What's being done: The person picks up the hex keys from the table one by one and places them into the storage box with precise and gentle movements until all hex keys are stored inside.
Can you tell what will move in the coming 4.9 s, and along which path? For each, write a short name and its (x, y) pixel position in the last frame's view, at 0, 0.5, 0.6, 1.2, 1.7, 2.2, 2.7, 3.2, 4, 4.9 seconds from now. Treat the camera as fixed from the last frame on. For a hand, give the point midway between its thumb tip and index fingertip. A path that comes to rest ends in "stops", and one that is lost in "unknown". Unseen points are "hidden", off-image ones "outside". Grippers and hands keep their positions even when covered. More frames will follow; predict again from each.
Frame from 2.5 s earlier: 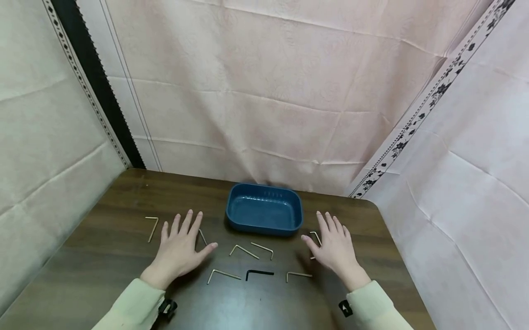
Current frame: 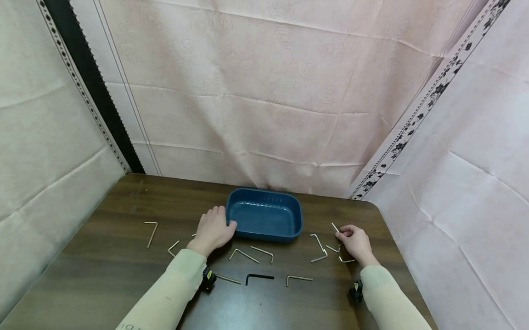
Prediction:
silver hex key: (338, 232) (338, 232) (337, 231) (335, 232) (338, 226) (317, 214) (290, 210) (279, 214) (281, 220) (281, 220)
right hand: (337, 232) (338, 235) (338, 235) (338, 237) (341, 232) (320, 218) (294, 214) (283, 218) (282, 214) (317, 229)

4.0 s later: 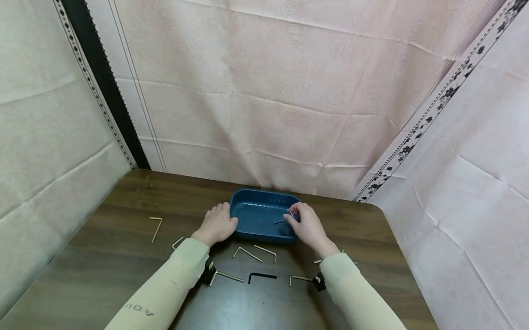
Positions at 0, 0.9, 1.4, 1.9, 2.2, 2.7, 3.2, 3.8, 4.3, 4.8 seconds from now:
silver hex key: (322, 242) (322, 242) (321, 241) (319, 239) (318, 240) (319, 234) (319, 218) (286, 210) (269, 213) (265, 228)
right hand: (286, 214) (321, 230) (318, 239) (318, 240) (317, 240) (320, 235) (320, 220) (286, 211) (268, 215) (264, 217)

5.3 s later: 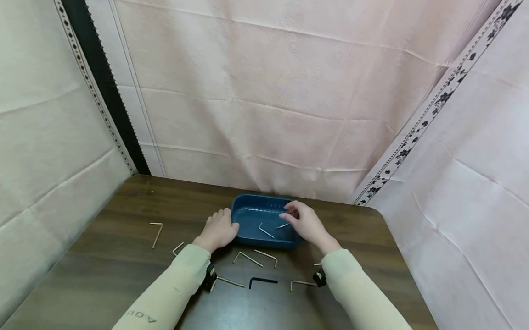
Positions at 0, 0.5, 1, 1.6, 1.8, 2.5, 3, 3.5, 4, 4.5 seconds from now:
silver hex key: (337, 255) (337, 255) (337, 255) (335, 251) (335, 251) (338, 245) (330, 229) (300, 219) (278, 218) (270, 220)
right hand: (281, 213) (320, 229) (333, 248) (335, 253) (335, 253) (338, 248) (329, 232) (301, 221) (279, 220) (272, 225)

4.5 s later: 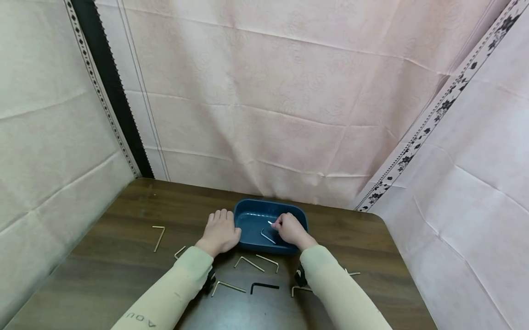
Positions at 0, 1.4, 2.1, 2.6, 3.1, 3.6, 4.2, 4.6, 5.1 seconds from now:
silver hex key: (326, 269) (326, 269) (326, 269) (324, 268) (323, 258) (325, 248) (313, 220) (288, 219) (274, 224)
right hand: (275, 229) (288, 222) (322, 259) (320, 264) (322, 258) (325, 250) (312, 222) (287, 221) (273, 227)

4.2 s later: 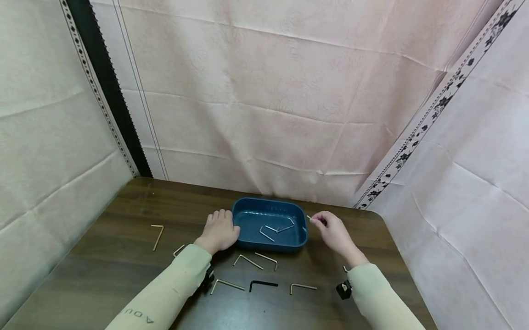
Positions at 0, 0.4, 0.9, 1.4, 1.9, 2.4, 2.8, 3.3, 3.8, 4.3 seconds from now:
silver hex key: (311, 218) (286, 217) (272, 223) (272, 230) (274, 236) stops
silver hex key: hidden hidden (350, 271) (350, 271) (350, 271) (350, 271) (350, 271) (347, 269) (346, 267) (341, 261)
right hand: (310, 221) (285, 219) (271, 225) (270, 232) (274, 224) (300, 227) (332, 244) (341, 265) (344, 267) (340, 263)

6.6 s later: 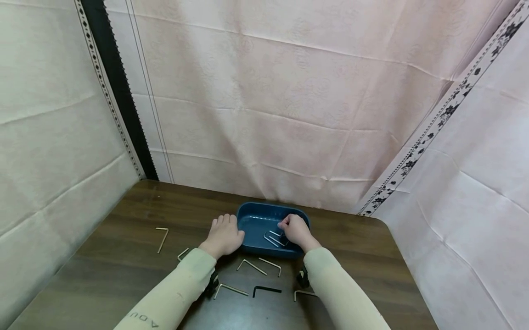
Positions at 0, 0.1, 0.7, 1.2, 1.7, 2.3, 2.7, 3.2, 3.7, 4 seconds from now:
gold hex key: (305, 292) (305, 292) (305, 292) (305, 292) (305, 292) (305, 292) (304, 292) (304, 290) (304, 287) (307, 272)
right hand: (279, 227) (278, 228) (277, 221) (288, 221) (312, 249) (306, 280) (305, 289) (306, 290) (307, 286) (309, 273)

